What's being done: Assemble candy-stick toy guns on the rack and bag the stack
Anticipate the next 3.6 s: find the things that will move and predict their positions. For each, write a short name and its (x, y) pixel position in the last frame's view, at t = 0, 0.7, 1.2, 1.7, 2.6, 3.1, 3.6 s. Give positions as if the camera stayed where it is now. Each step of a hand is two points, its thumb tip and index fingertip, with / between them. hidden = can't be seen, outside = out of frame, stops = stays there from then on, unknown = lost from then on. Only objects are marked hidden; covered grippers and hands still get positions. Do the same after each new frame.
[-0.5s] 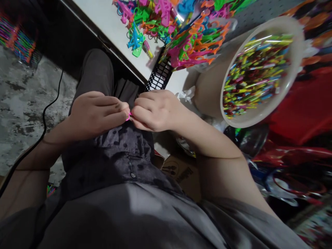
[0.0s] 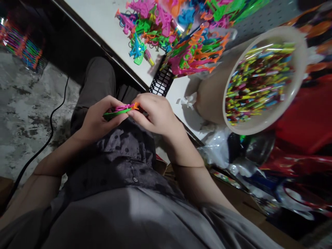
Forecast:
blue and orange toy gun: hidden hidden hidden hidden (114, 91) (116, 99) (116, 101)
left hand: (126, 115)/(124, 109) (112, 105)/(121, 92) (95, 80)/(105, 75) (96, 56)/(106, 55) (113, 80)/(115, 79) (121, 94)/(114, 90) (122, 100)/(116, 93)

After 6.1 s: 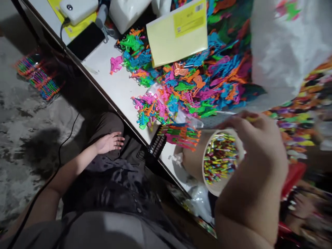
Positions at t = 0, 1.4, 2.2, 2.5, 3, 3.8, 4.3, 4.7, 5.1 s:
pink and orange toy gun: hidden (141, 163) (139, 177) (138, 178) (139, 180) hidden hidden hidden hidden
blue and green toy gun: hidden (145, 177) (141, 190) (138, 193) (137, 197) (124, 157) (133, 156) (134, 160) (146, 164)
yellow candy stick: hidden (173, 172) (157, 178) (155, 179) (153, 185) hidden hidden hidden hidden
left hand: (115, 134)/(121, 134) (147, 164)/(139, 159) (146, 179)/(140, 176) (145, 179)/(140, 176) (148, 181)/(141, 177) (127, 158)/(124, 151) (138, 160)/(133, 151) (142, 165)/(134, 156) (155, 170)/(145, 158)
right hand: (226, 119)/(218, 125) (167, 174)/(166, 162) (160, 185)/(150, 175) (157, 187)/(147, 177) (156, 193)/(145, 182) (205, 160)/(197, 160) (195, 159)/(194, 165) (217, 159)/(216, 164) (167, 175)/(161, 165)

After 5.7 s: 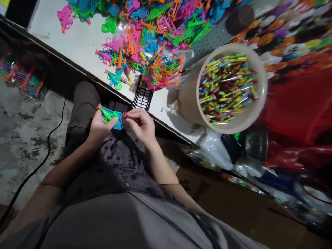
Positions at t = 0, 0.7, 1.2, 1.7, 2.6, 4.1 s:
blue and green toy gun: (111, 116) (167, 107) (165, 92) (156, 90) (159, 82) hidden
green and blue toy gun: (115, 79) (115, 79) (115, 79) (104, 54) (119, 76) (141, 72)
left hand: (119, 118)/(111, 113) (139, 98)/(139, 96) (128, 80)/(126, 76) (115, 68)/(105, 70) (117, 88)/(116, 91) (140, 80)/(138, 79)
right hand: (126, 120)/(127, 119) (159, 104)/(159, 103) (154, 91)/(156, 90) (151, 91)/(154, 90) (154, 86)/(155, 88) (151, 85)/(151, 87)

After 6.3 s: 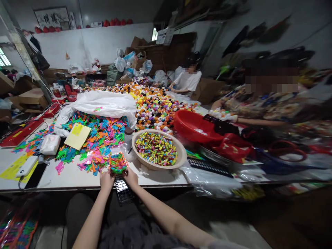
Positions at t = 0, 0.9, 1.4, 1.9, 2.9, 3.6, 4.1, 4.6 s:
blue and orange toy gun: hidden hidden hidden hidden (106, 186) (99, 184) (115, 176) (119, 178)
pink and orange toy gun: hidden hidden hidden hidden (112, 191) (141, 171) (134, 175) (129, 175)
left hand: (113, 175)/(113, 174) (99, 170)/(96, 174) unknown
right hand: (123, 172)/(124, 174) (124, 174)/(126, 176) (124, 175)/(126, 176) (124, 175)/(126, 176) (120, 197)/(119, 197) (133, 177)/(135, 177) (128, 179)/(130, 178) (127, 179)/(128, 177)

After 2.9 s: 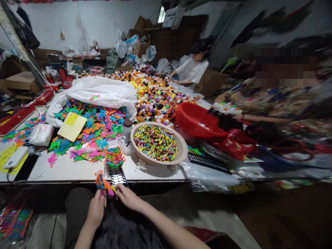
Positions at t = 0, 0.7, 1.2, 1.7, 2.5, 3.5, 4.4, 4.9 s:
blue and orange toy gun: (101, 181) (94, 178) (111, 170) (115, 172) (116, 171) hidden hidden hidden
pink and orange toy gun: (108, 186) (139, 166) (131, 169) (125, 169) (127, 167) hidden hidden hidden
black plastic rack: (118, 177) (118, 177) (118, 177) (118, 177) (118, 177) (119, 188) stops
left hand: (103, 195)/(107, 195) (103, 185)/(101, 185) (109, 175)/(106, 173) (112, 175)/(108, 173) (113, 177)/(110, 172) (114, 178)/(111, 172) (111, 180)/(108, 177) (111, 181)/(108, 177)
right hand: (116, 192)/(114, 192) (130, 172)/(132, 171) (125, 172)/(127, 172) (123, 173)/(125, 170) (125, 174)/(126, 172) (123, 174)/(125, 174) (119, 174)/(120, 172) (119, 175)/(120, 175)

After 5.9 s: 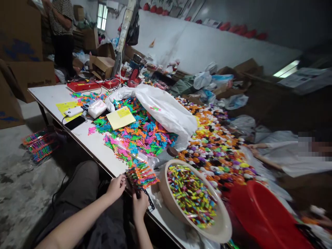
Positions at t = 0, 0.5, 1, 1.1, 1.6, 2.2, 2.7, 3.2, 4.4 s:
black plastic rack: (140, 190) (139, 188) (135, 180) (131, 175) (130, 182) stops
bunch of pink, green and orange toy guns: hidden hidden (124, 148) (124, 148) (124, 148) (127, 142) (126, 142) (118, 178) (128, 198)
left hand: (124, 183)/(127, 179) (121, 184)/(124, 178) (120, 180)/(122, 173) (118, 178)/(120, 170) (120, 164)/(123, 157) (125, 151)/(131, 147) (125, 144)/(123, 141) (115, 182)/(111, 180) (120, 196)/(118, 191)
right hand: (136, 191)/(135, 192) (134, 189)/(135, 192) (130, 179)/(131, 177) (124, 179)/(126, 173) (147, 187)/(143, 184) (147, 184)/(144, 182) (147, 184)/(144, 182) (126, 207)/(126, 196) (130, 205)/(125, 197)

